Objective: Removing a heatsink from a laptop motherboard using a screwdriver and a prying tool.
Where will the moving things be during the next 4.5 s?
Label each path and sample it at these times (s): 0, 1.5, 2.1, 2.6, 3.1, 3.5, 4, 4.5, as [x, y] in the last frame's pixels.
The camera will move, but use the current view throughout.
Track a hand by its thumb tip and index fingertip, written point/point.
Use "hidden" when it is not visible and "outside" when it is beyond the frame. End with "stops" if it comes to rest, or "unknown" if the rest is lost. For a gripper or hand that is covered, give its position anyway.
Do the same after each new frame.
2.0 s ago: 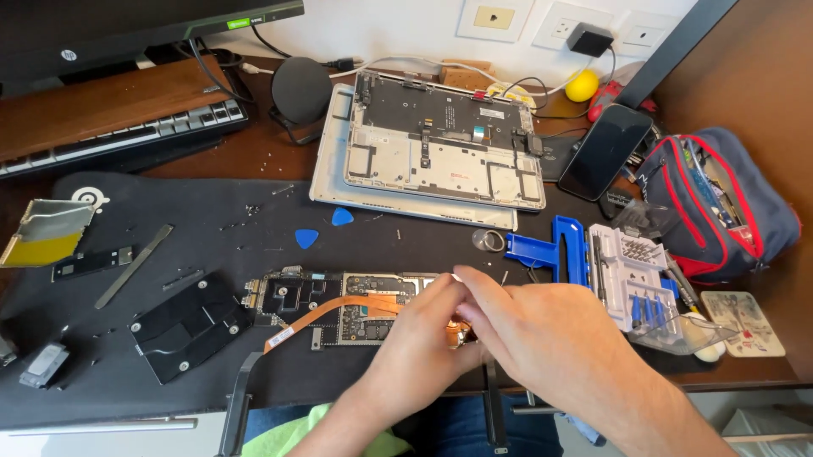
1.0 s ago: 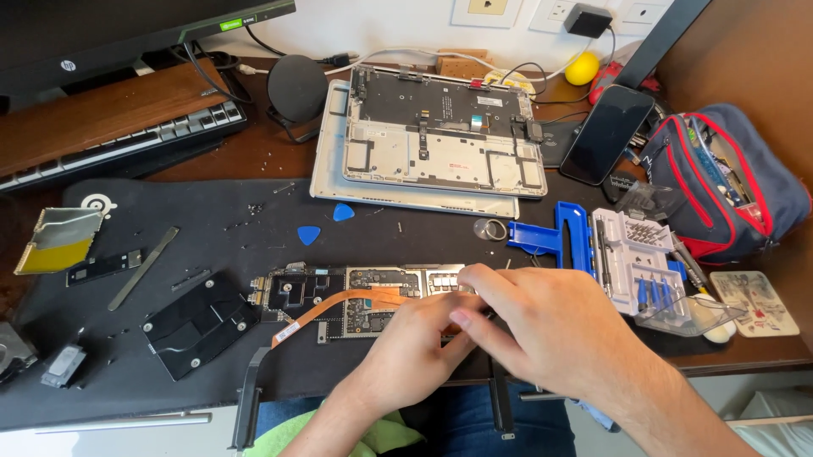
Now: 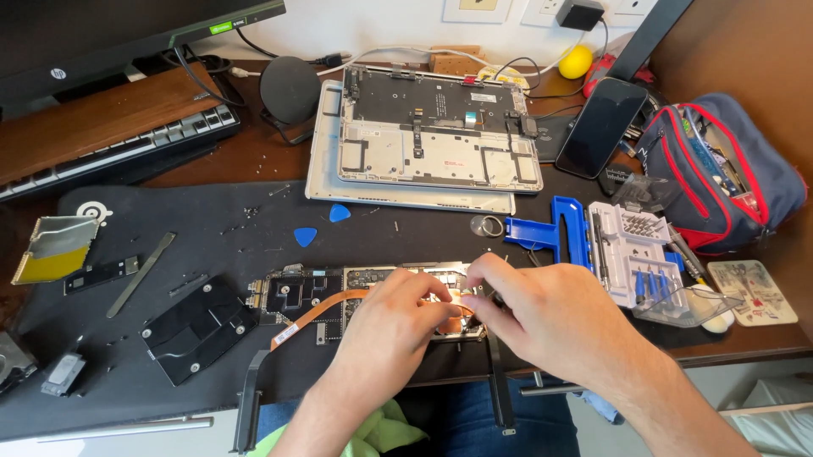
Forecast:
black precision screwdriver: [473, 291] [592, 283] [516, 313] [460, 308] [452, 302] [447, 303] [442, 305] [436, 306]
left hand: [447, 317]/[437, 319] [464, 248]/[474, 257] [422, 322]/[425, 311] [412, 331]/[413, 308] [413, 328]/[413, 308] [408, 328]/[414, 312] [425, 331]/[435, 318] [443, 327]/[439, 313]
right hand: [468, 310]/[481, 287] [614, 263]/[605, 261] [522, 305]/[517, 301] [457, 301]/[460, 299] [425, 310]/[448, 305] [421, 308]/[439, 301] [404, 344]/[427, 310] [429, 320]/[437, 297]

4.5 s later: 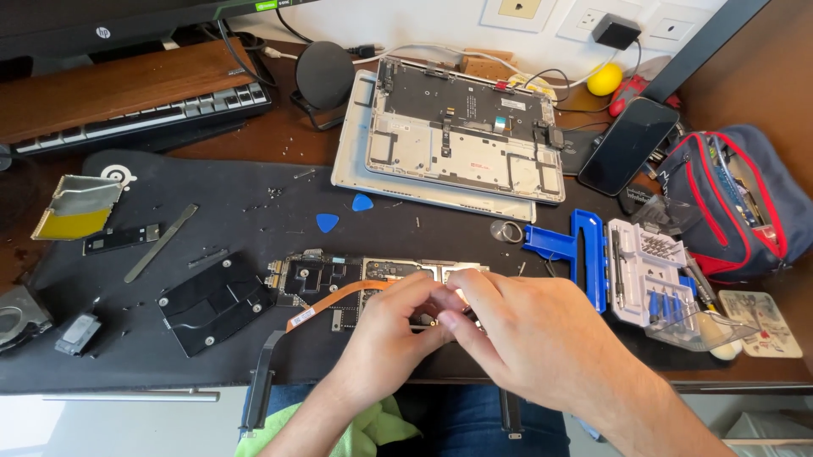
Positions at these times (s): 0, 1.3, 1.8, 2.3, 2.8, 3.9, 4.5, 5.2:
black precision screwdriver: [462, 302] hidden hidden hidden hidden [567, 274] [567, 269] [580, 281]
left hand: [466, 324]/[463, 310] [456, 317]/[472, 308] [458, 322]/[454, 309] [430, 301]/[440, 296] [443, 323]/[447, 313] [478, 279]/[474, 268] [498, 257]/[501, 252] [447, 285]/[455, 271]
right hand: [455, 315]/[464, 294] [443, 312]/[453, 280] [457, 304]/[446, 277] [471, 324]/[444, 297] [476, 316]/[467, 305] [586, 262]/[576, 259] [591, 261]/[579, 261] [588, 279]/[593, 276]

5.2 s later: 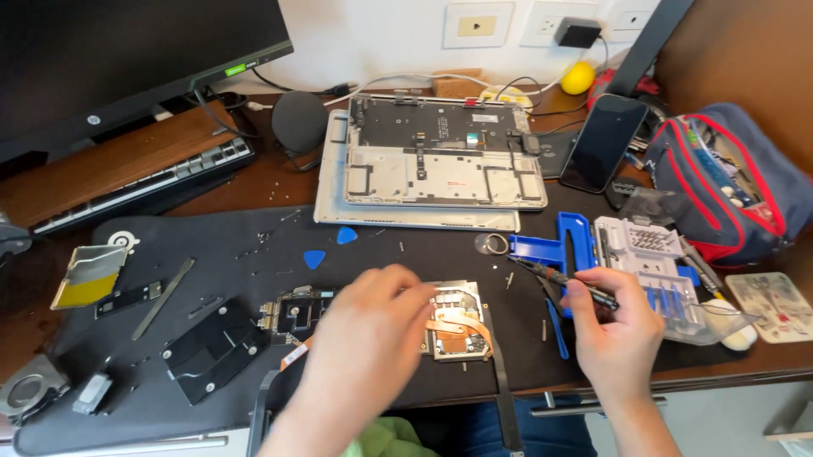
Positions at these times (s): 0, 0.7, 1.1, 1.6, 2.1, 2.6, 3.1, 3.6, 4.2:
black precision screwdriver: [568, 284] [428, 255] [428, 260] [424, 261] [403, 258] hidden hidden hidden hidden
left hand: [427, 306]/[435, 291] [373, 300]/[383, 278] [373, 289]/[378, 283] [380, 298]/[388, 291] [382, 300]/[388, 293] [383, 302]/[396, 289] [403, 285]/[420, 278] [405, 292]/[408, 281] [406, 302]/[416, 283]
right hand: [575, 282]/[580, 278] [425, 244]/[424, 247] [421, 258]/[423, 259] [419, 257]/[419, 257] [395, 260]/[391, 257] [405, 283]/[400, 273] [379, 269]/[397, 260] [381, 274]/[396, 264] [393, 266]/[386, 259]

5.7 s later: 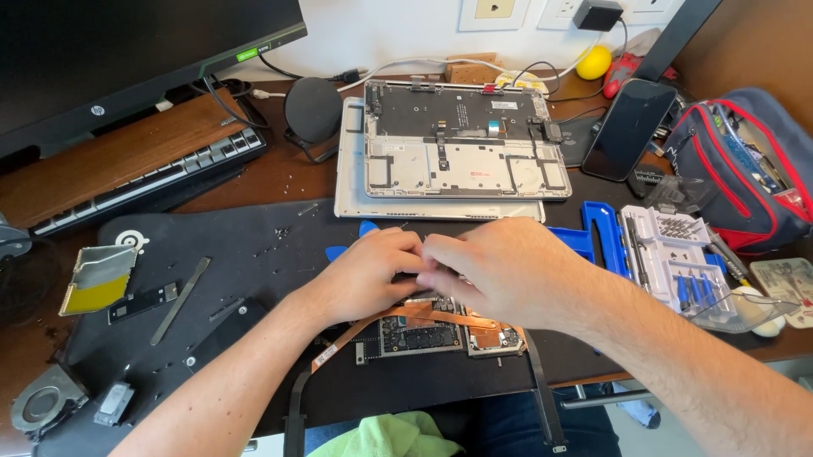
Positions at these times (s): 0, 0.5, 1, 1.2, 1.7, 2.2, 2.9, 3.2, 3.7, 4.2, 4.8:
black precision screwdriver: hidden [448, 271] [455, 270] [455, 267] [645, 269] [639, 288] [637, 291] [531, 264] [405, 256] [405, 259] hidden
left hand: [422, 288]/[426, 287] [430, 300]/[431, 296] [430, 301]/[433, 294] [431, 297]/[433, 293] [427, 268]/[437, 268] [515, 259]/[526, 266] [420, 278]/[431, 266] [378, 313]/[382, 293] [378, 315]/[374, 290] [378, 315]/[377, 288] [381, 292]/[392, 294]
right hand: [436, 277]/[435, 271] [447, 280]/[436, 267] [466, 269]/[451, 259] [469, 266]/[458, 257] [669, 279]/[676, 270] [664, 300]/[668, 295] [661, 297]/[664, 292] [548, 259]/[543, 252] [405, 251]/[401, 252] [402, 259]/[403, 259] [354, 280]/[400, 258]

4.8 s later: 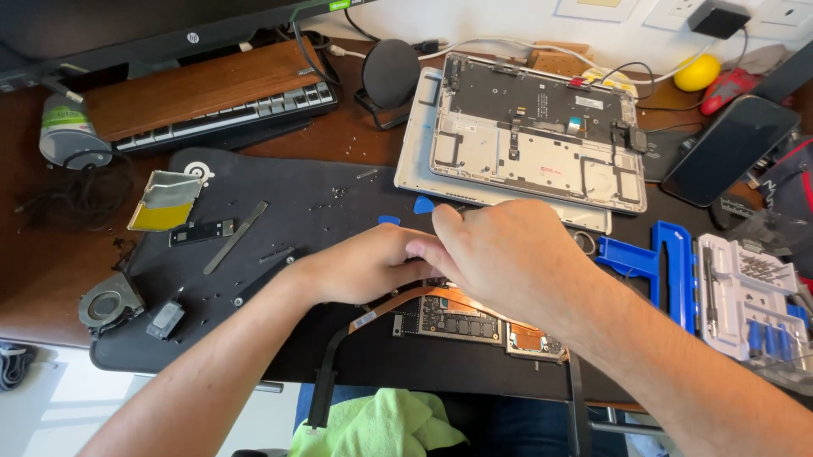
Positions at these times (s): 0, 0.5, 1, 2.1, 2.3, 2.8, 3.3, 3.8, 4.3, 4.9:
black precision screwdriver: hidden hidden hidden hidden hidden hidden hidden [455, 263] [469, 257] [556, 223]
left hand: [441, 271]/[451, 275] [447, 276]/[456, 273] [443, 266]/[449, 259] [450, 289]/[459, 276] [456, 289]/[461, 269] [451, 288]/[464, 266] [442, 281]/[453, 272] [432, 256]/[441, 256] [441, 273]/[455, 266] [446, 260]/[451, 260]
right hand: [417, 253]/[466, 241] [441, 261]/[449, 250] [424, 270]/[450, 253] [445, 263]/[441, 259] [439, 255]/[444, 258] [449, 258]/[438, 251] [444, 261]/[441, 255] [462, 267]/[435, 252] [483, 259]/[472, 246] [576, 234]/[573, 212]

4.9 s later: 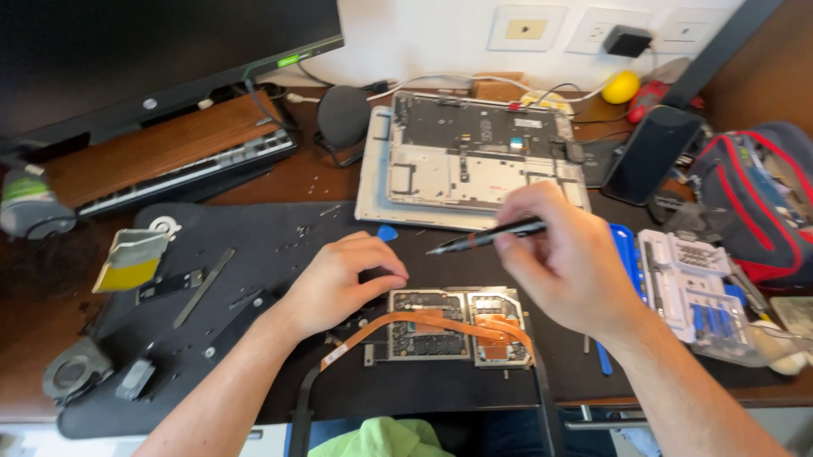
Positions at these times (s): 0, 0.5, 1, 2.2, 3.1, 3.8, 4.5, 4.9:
black precision screwdriver: [489, 236] [634, 270] [640, 269] [421, 304] [411, 303] hidden hidden hidden
laptop motherboard with copper heatsink: [417, 325] [417, 325] [417, 325] [401, 330] [400, 330] [393, 339] [406, 330] [409, 328]
left hand: [401, 281]/[406, 281] [511, 273]/[517, 269] [535, 270]/[537, 264] [394, 319]/[404, 293] [395, 318]/[400, 295] [391, 330]/[407, 320] [419, 341]/[413, 312] [267, 378]/[256, 335]
right hand: [507, 244]/[502, 225] [652, 270]/[664, 275] [662, 275]/[667, 277] [420, 297]/[425, 294] [395, 303]/[420, 296] [398, 314]/[399, 308] [403, 309]/[431, 305] [405, 315]/[414, 312]

